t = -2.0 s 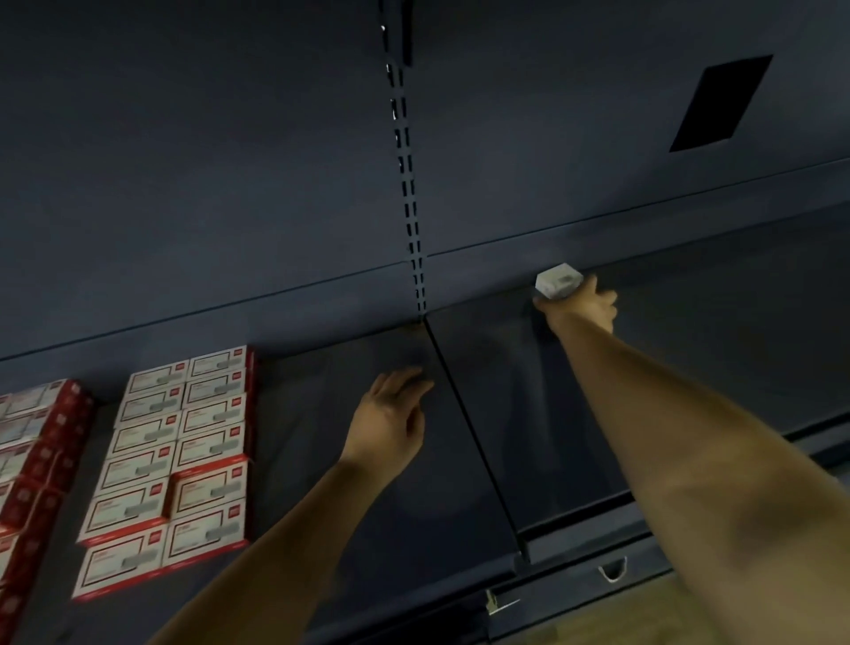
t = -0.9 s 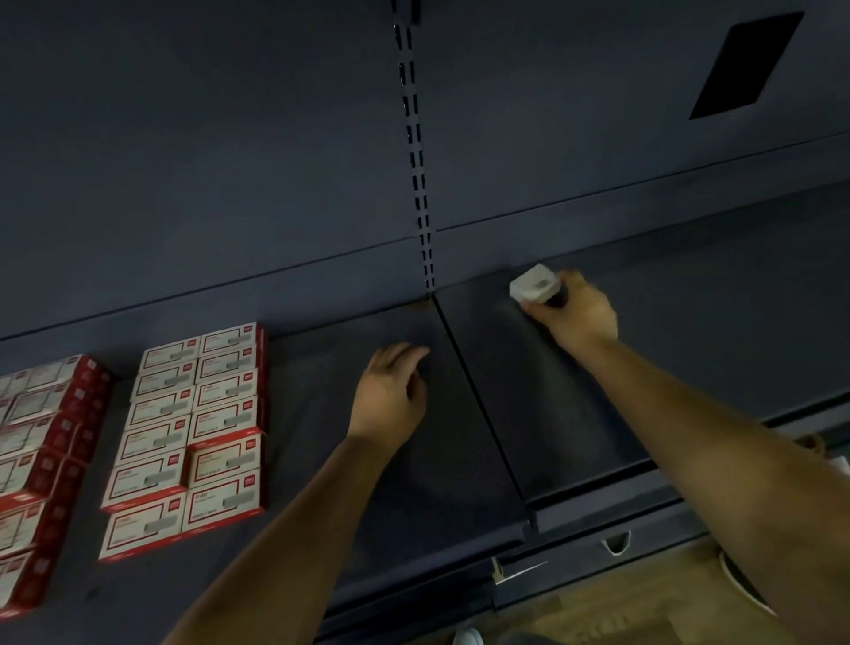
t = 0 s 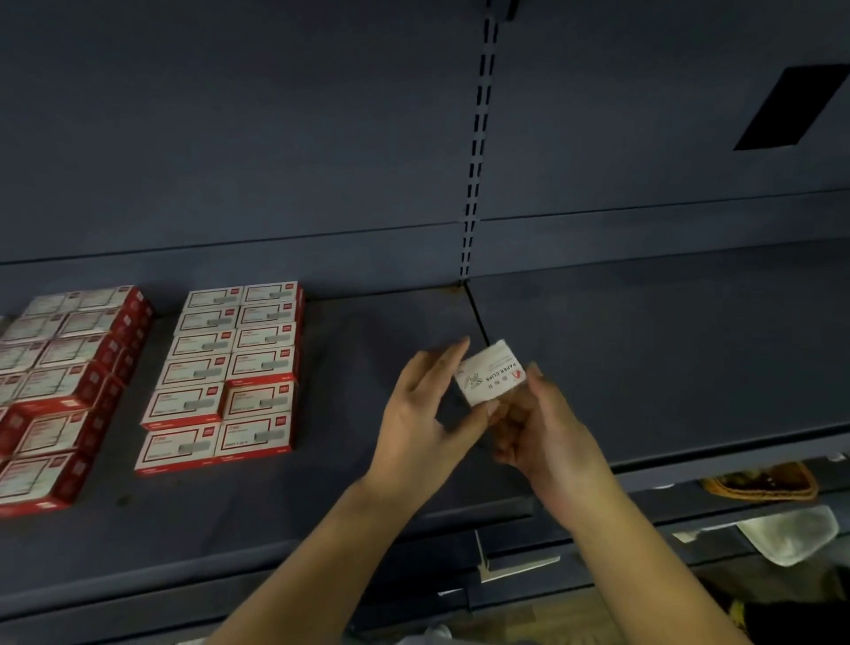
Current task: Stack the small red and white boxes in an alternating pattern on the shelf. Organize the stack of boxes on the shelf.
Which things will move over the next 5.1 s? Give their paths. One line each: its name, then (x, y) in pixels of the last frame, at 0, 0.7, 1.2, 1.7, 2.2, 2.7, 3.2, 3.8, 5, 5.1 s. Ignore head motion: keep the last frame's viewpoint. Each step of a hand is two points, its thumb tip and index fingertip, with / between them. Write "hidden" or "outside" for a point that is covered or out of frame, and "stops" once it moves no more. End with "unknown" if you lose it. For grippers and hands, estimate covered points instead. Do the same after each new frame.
small white paper clip box: (490, 374) (394, 414) (53, 500) outside outside outside outside outside stops
left hand: (490, 400)/(467, 336) (385, 441)/(351, 363) (23, 533)/(18, 461) outside outside outside outside outside outside outside
right hand: (518, 368)/(475, 399) (397, 387)/(383, 394) (50, 466)/(70, 461) outside outside outside outside outside outside outside

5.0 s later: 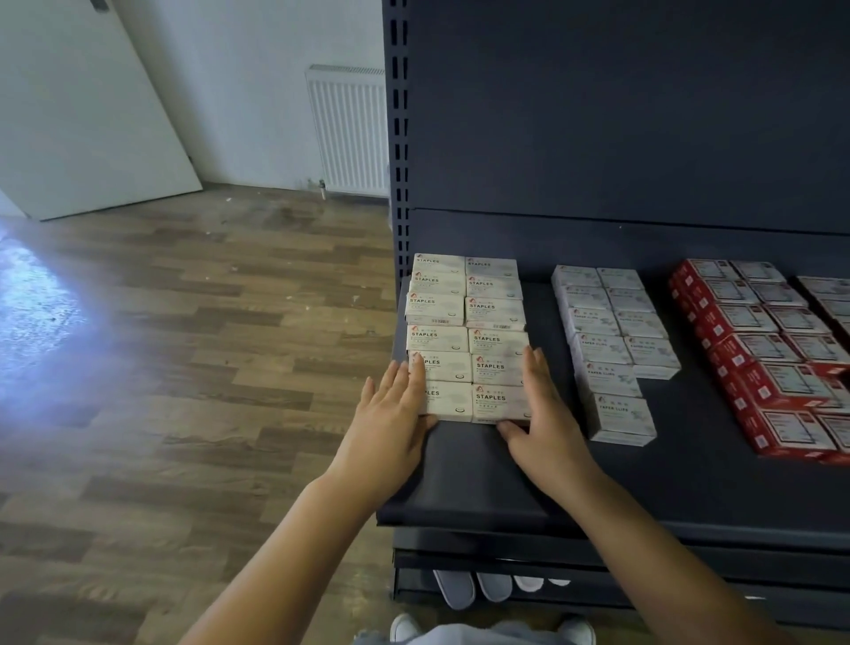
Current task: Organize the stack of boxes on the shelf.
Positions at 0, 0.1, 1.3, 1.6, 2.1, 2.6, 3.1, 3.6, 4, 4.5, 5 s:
left hand: (433, 406)/(413, 343) (438, 407)/(412, 340) (443, 321)/(434, 290) (440, 310)/(441, 301) (425, 297)/(419, 284) (430, 260)/(427, 270) (427, 331)/(434, 303) (438, 337)/(420, 305) (454, 450)/(431, 344) (430, 411)/(421, 344) (441, 406)/(429, 343)
right hand: (500, 422)/(528, 342) (501, 423)/(527, 341) (509, 336)/(524, 305) (495, 346)/(517, 301) (513, 344)/(519, 292) (518, 323)/(506, 275) (512, 346)/(519, 302) (511, 370)/(529, 303) (485, 447)/(492, 352) (487, 419)/(484, 358) (485, 411)/(512, 345)

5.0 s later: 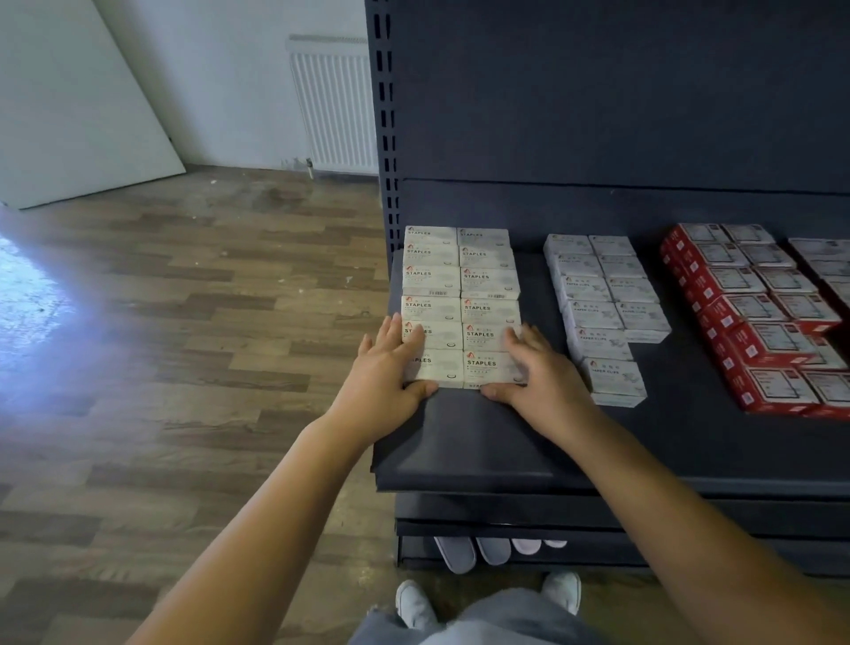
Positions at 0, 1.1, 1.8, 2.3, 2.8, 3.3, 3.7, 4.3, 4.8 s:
small white paper clip box: (616, 382) (615, 385) (655, 389) (655, 357) (642, 349) (645, 347) stops
left hand: (435, 376)/(422, 315) (603, 395)/(586, 325) (603, 395)/(598, 327) (609, 361)/(579, 309) (607, 351)/(580, 303) (629, 369)/(575, 287) (672, 317)/(570, 268) (627, 285)/(562, 233) (579, 366)/(604, 306)
right hand: (479, 379)/(504, 314) (605, 400)/(595, 352) (665, 417)/(662, 388) (671, 388)/(660, 360) (641, 371)/(646, 322) (631, 365)/(653, 293) (635, 294)/(626, 276) (601, 259)/(626, 233) (640, 371)/(615, 327)

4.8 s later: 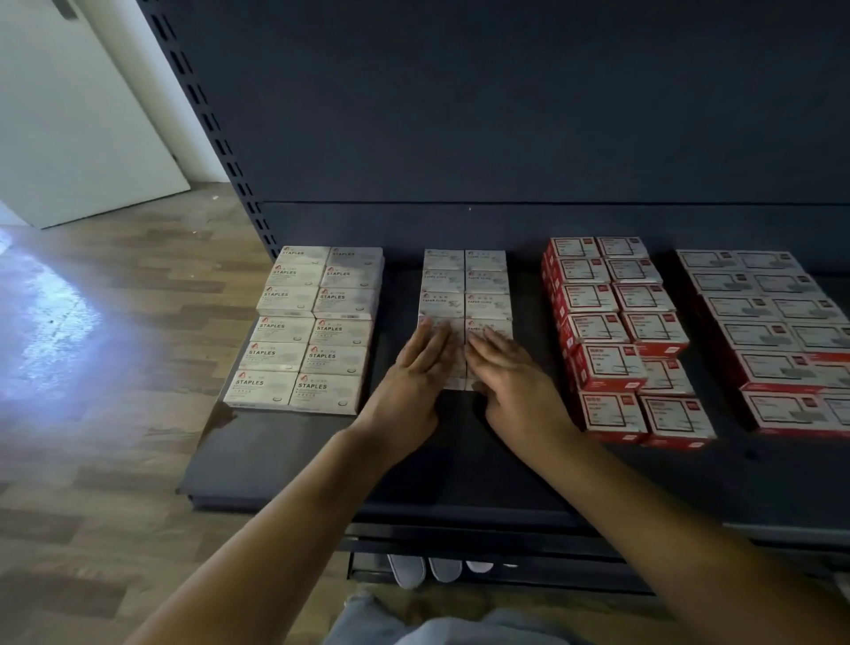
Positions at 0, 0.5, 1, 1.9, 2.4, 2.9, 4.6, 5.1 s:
left hand: (423, 388)/(452, 326) (516, 410)/(507, 341) (613, 422)/(587, 351) (640, 396)/(597, 332) (600, 384)/(573, 332) (602, 384)/(575, 330) (573, 297)/(616, 307) (568, 271)/(599, 279)
right hand: (490, 393)/(467, 347) (570, 437)/(548, 393) (649, 428)/(665, 366) (643, 412)/(676, 337) (645, 417)/(673, 331) (625, 419)/(625, 349) (698, 296)/(641, 308) (681, 264)/(626, 292)

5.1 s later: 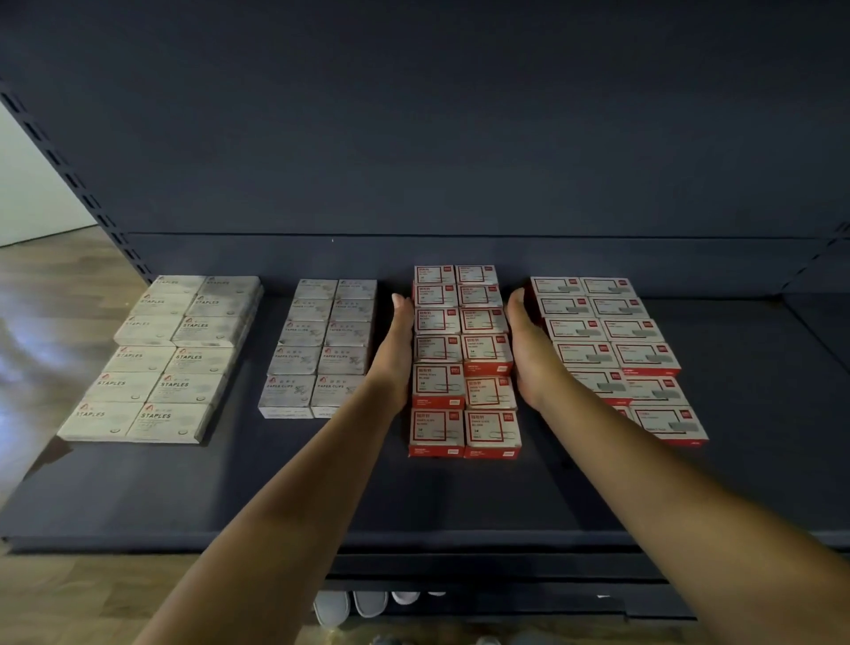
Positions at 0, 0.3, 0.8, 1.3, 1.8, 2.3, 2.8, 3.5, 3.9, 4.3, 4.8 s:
left hand: (409, 297)/(446, 305) (412, 280)/(449, 297) (409, 269)/(434, 291) (477, 348)/(470, 295) (632, 457)/(629, 434) (585, 443)/(603, 422) (603, 400)/(587, 344) (600, 356)/(575, 338) (602, 359)/(564, 333) (605, 356)/(561, 333) (574, 320)/(535, 312)
right hand: (511, 290)/(476, 316) (522, 259)/(495, 294) (510, 256)/(471, 296) (515, 368)/(507, 329) (665, 457)/(663, 406) (649, 445)/(657, 424) (658, 409)/(654, 355) (656, 357)/(646, 336) (653, 357)/(649, 329) (648, 352)/(647, 331) (664, 313)/(636, 315)

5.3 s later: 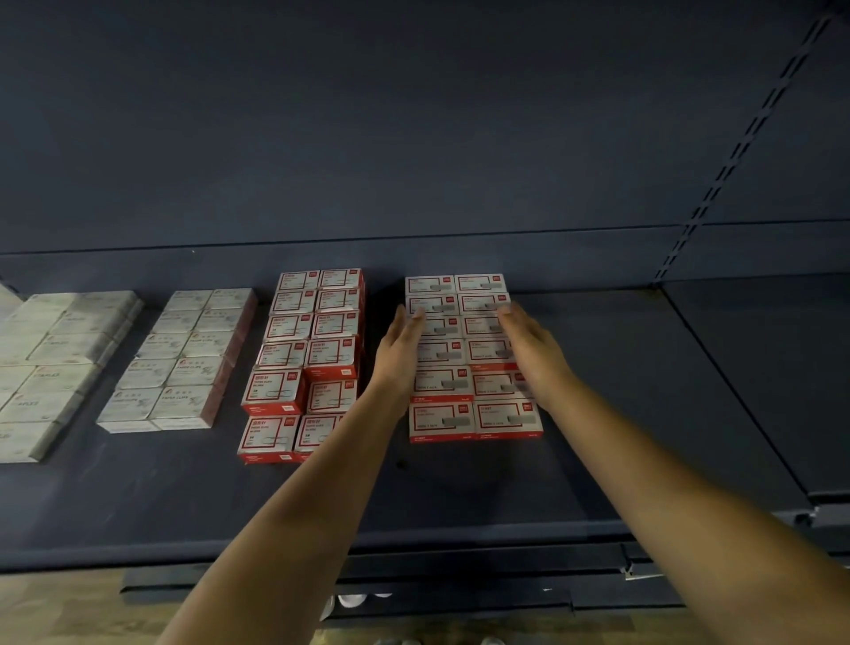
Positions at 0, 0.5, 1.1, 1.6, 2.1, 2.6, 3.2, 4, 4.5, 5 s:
left hand: (423, 313)/(404, 309) (420, 283)/(417, 301) (421, 286)/(422, 299) (423, 427)/(419, 376) (417, 453)/(427, 420) (328, 474)/(339, 448) (273, 452)/(263, 427) (270, 455)/(268, 431) (270, 450)/(261, 419) (262, 446)/(268, 420)
right hand: (502, 303)/(482, 309) (505, 279)/(486, 295) (501, 282)/(485, 298) (500, 416)/(498, 369) (507, 442)/(511, 395) (391, 475)/(389, 447) (333, 457)/(339, 425) (334, 453)/(343, 423) (336, 451)/(342, 422) (325, 458)/(325, 428)

